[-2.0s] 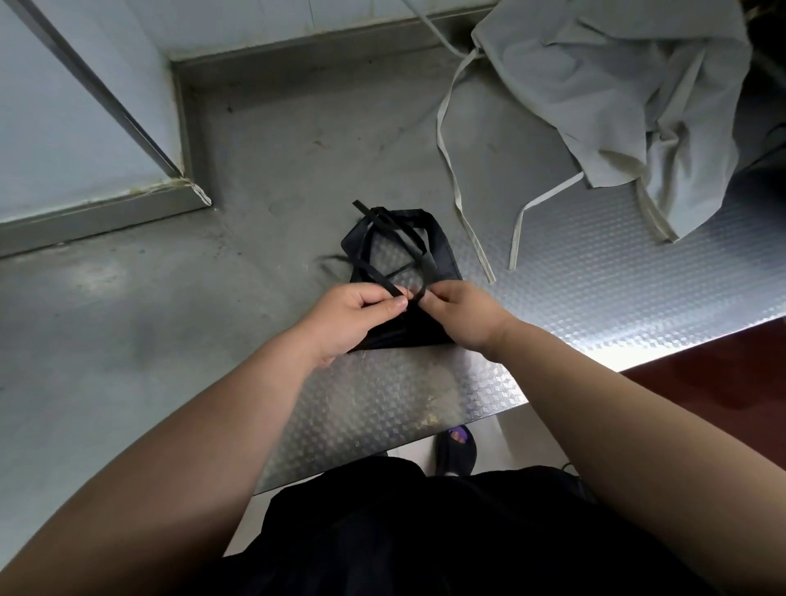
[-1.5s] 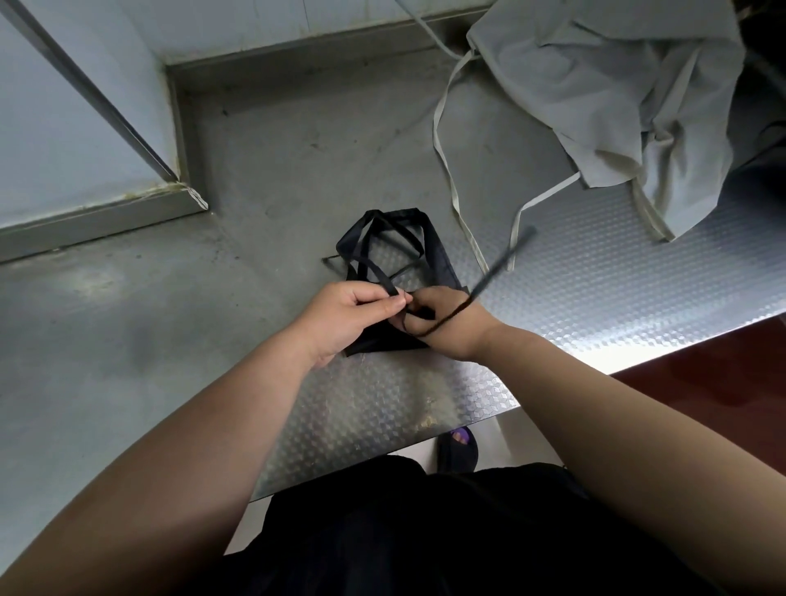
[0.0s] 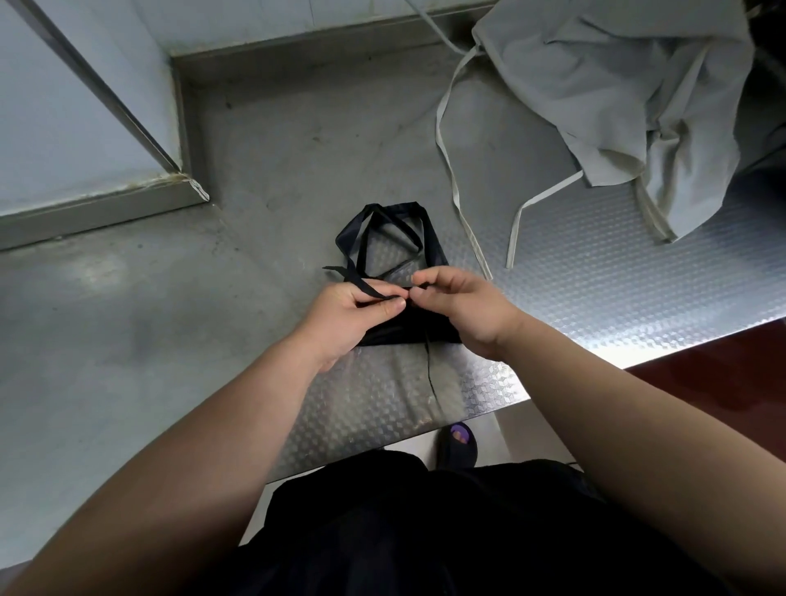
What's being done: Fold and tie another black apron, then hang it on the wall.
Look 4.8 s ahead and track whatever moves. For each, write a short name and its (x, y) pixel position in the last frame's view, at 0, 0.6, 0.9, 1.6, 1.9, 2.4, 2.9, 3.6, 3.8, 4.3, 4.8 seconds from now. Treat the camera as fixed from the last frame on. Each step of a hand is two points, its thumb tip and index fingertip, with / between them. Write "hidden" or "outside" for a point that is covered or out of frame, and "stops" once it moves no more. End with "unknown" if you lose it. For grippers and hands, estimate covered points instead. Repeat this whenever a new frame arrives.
black apron: (403, 317) (405, 317) (405, 316) (409, 317) (413, 315) (414, 315) (414, 314) (411, 316) (409, 306) (399, 293) (386, 280)
left hand: (402, 303)/(409, 292) (398, 296)/(405, 292) (395, 294)/(403, 292) (393, 295)/(402, 291) (393, 298)/(397, 293) (378, 297)/(383, 300) (358, 303)/(364, 305) (386, 357)/(374, 320) (370, 330)/(372, 311) (355, 271)/(359, 293) (382, 272)/(353, 271)
right hand: (407, 298)/(408, 287) (409, 301)/(417, 306) (409, 293)/(425, 310) (437, 276)/(454, 289) (433, 293)/(471, 303) (453, 296)/(484, 312) (466, 293)/(494, 311) (448, 350)/(445, 305) (455, 313)/(454, 299) (442, 298)/(457, 302) (421, 252)/(425, 263)

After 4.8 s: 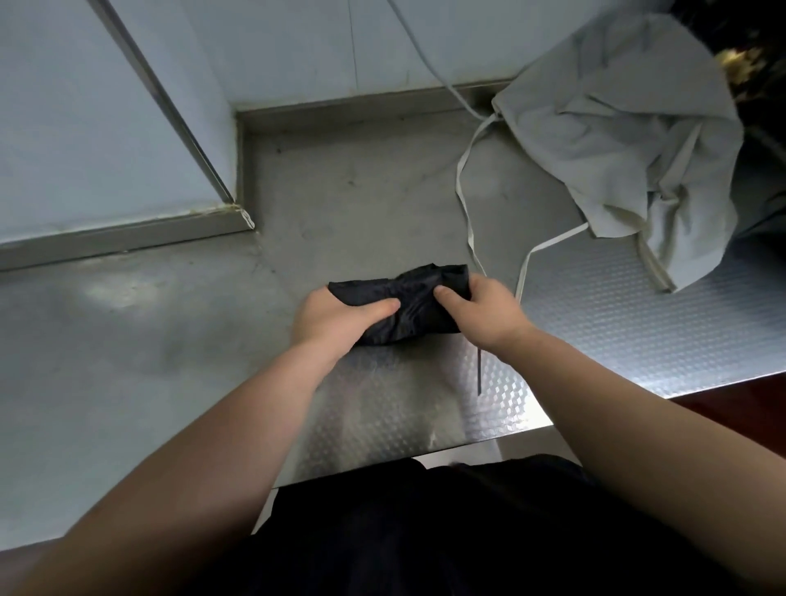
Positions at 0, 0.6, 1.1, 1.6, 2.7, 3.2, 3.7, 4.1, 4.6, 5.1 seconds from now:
black apron: (403, 305) (413, 321) (407, 325) (400, 311) (401, 324) (398, 328) (392, 327) (388, 325) (391, 328) (391, 319)
left hand: (400, 297)/(374, 295) (409, 332)/(398, 326) (406, 320)/(381, 321) (376, 308)/(391, 301) (390, 312)/(395, 303) (391, 317)/(397, 311) (392, 308)/(395, 304) (385, 294)/(390, 291) (379, 281)/(384, 280) (378, 283)/(383, 280)
right hand: (436, 282)/(439, 292) (420, 316)/(449, 327) (421, 320)/(431, 329) (409, 323)/(410, 313) (395, 316)/(392, 322) (400, 310)/(393, 319) (404, 296)/(400, 290) (393, 310)/(401, 321) (403, 285)/(392, 285) (405, 280)/(405, 295)

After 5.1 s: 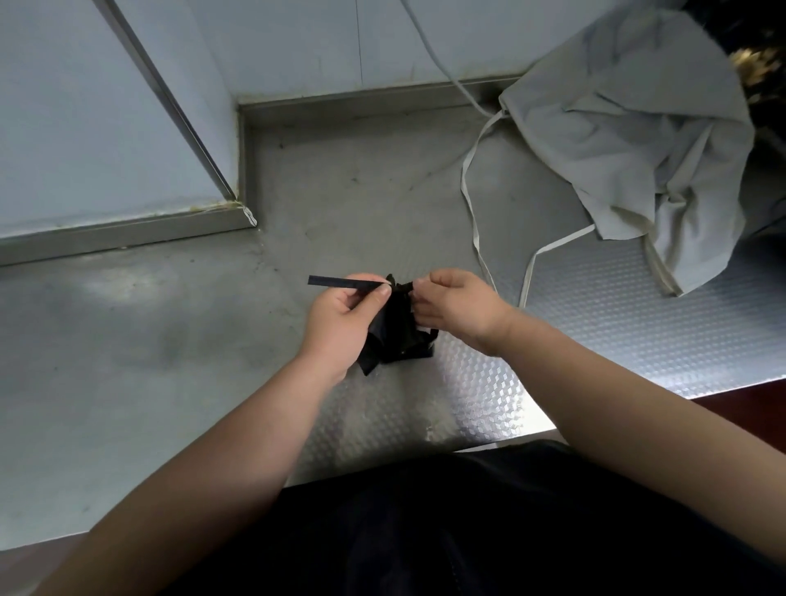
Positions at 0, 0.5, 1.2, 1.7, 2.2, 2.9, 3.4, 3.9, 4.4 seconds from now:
black apron: (397, 324) (399, 333) (394, 324) (401, 328) (399, 334) (397, 335) (399, 343) (390, 335) (325, 270)
left hand: (384, 288)/(389, 285) (384, 323)/(387, 317) (362, 322)/(366, 321) (376, 305)/(383, 307) (387, 304)/(390, 308) (386, 320)/(381, 306) (395, 324)/(392, 313) (369, 332)/(359, 314) (327, 271)/(313, 261)
right hand: (411, 285)/(411, 300) (413, 332)/(431, 348) (438, 312)/(429, 322) (429, 297)/(433, 313) (408, 301)/(401, 316) (402, 309)/(413, 335) (397, 317)/(404, 331) (417, 316)/(410, 324) (429, 327)/(431, 319)

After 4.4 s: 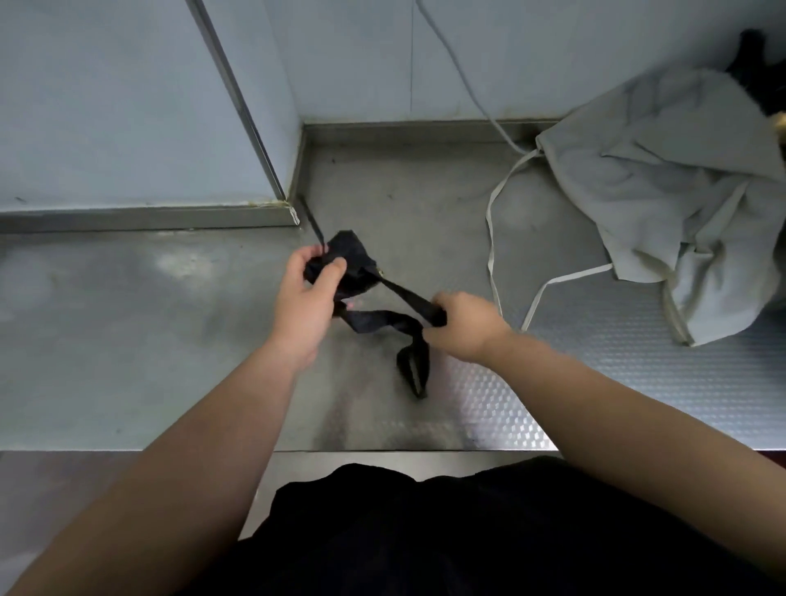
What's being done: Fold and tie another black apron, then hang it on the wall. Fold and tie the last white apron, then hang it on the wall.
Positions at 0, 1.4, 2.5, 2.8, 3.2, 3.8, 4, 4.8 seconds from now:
black apron: (349, 268) outside hidden hidden hidden hidden hidden hidden

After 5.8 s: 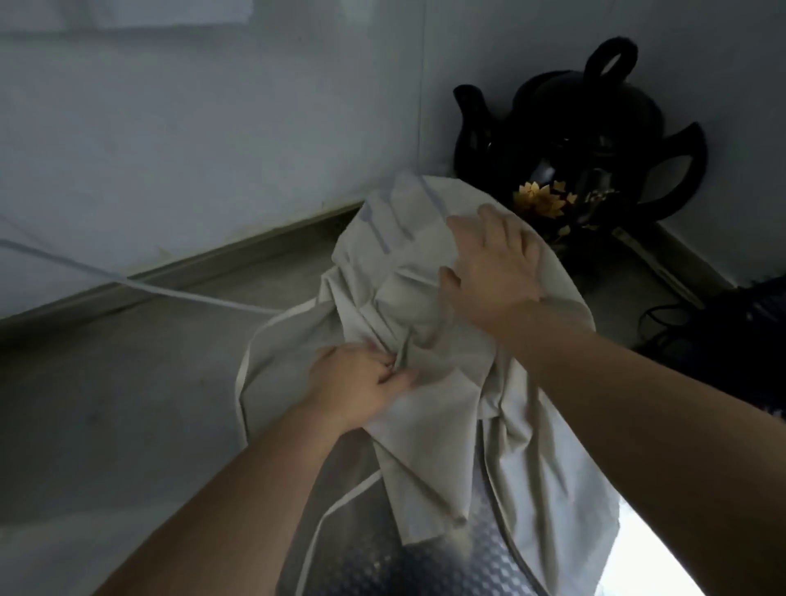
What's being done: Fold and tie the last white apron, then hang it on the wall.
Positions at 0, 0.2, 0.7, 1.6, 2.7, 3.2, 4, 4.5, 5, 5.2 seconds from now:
white apron with utensil print: (448, 356) (443, 396) (435, 514) (454, 518) outside outside outside outside outside outside
left hand: (415, 368)/(393, 378) (383, 412)/(348, 446) (412, 474)/(369, 408) (463, 424)/(462, 446) unknown
right hand: (444, 267)/(452, 212) (450, 333)/(478, 269) (522, 454)/(537, 495) (521, 363)/(510, 354) unknown

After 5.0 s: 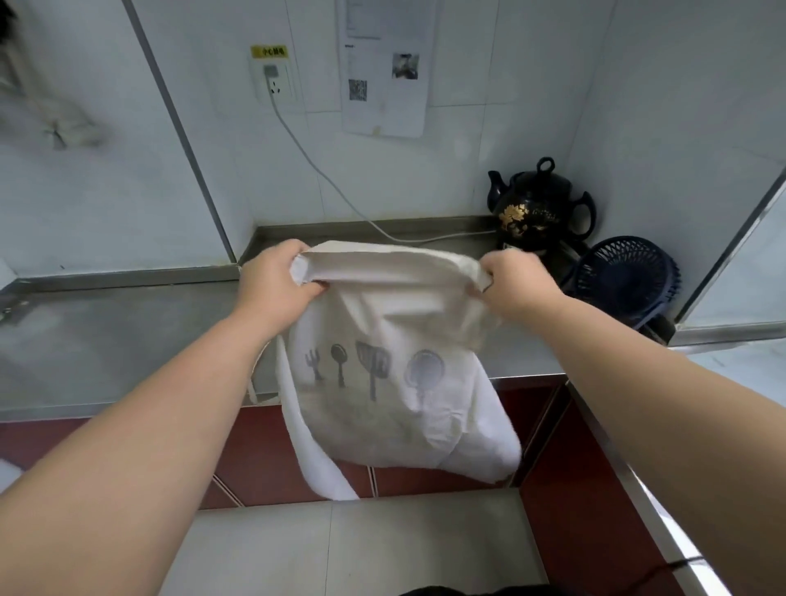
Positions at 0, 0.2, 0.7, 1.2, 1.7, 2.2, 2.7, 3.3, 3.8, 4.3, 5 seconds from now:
white apron with utensil print: (391, 366) (388, 370) (384, 351) (362, 303) (348, 249) (350, 302) (350, 305) (338, 306) (351, 313) (353, 305) (350, 305)
left hand: (323, 277)/(311, 252) (290, 251)/(283, 241) (266, 226)/(286, 219) (288, 198)/(302, 189) (317, 170)/(306, 155) (307, 280)/(301, 276) (300, 295)/(297, 297) (289, 296)/(302, 283) (338, 290)/(338, 282) (340, 292)/(345, 278) (351, 288)/(342, 275)
right hand: (478, 285)/(491, 290) (484, 261)/(481, 260) (468, 218)/(446, 210) (434, 192)/(422, 196) (373, 171)/(401, 148) (341, 270)/(349, 261) (338, 286)/(334, 280) (335, 279)/(344, 272) (380, 284)/(398, 289) (372, 279)/(373, 282) (356, 285)/(368, 271)

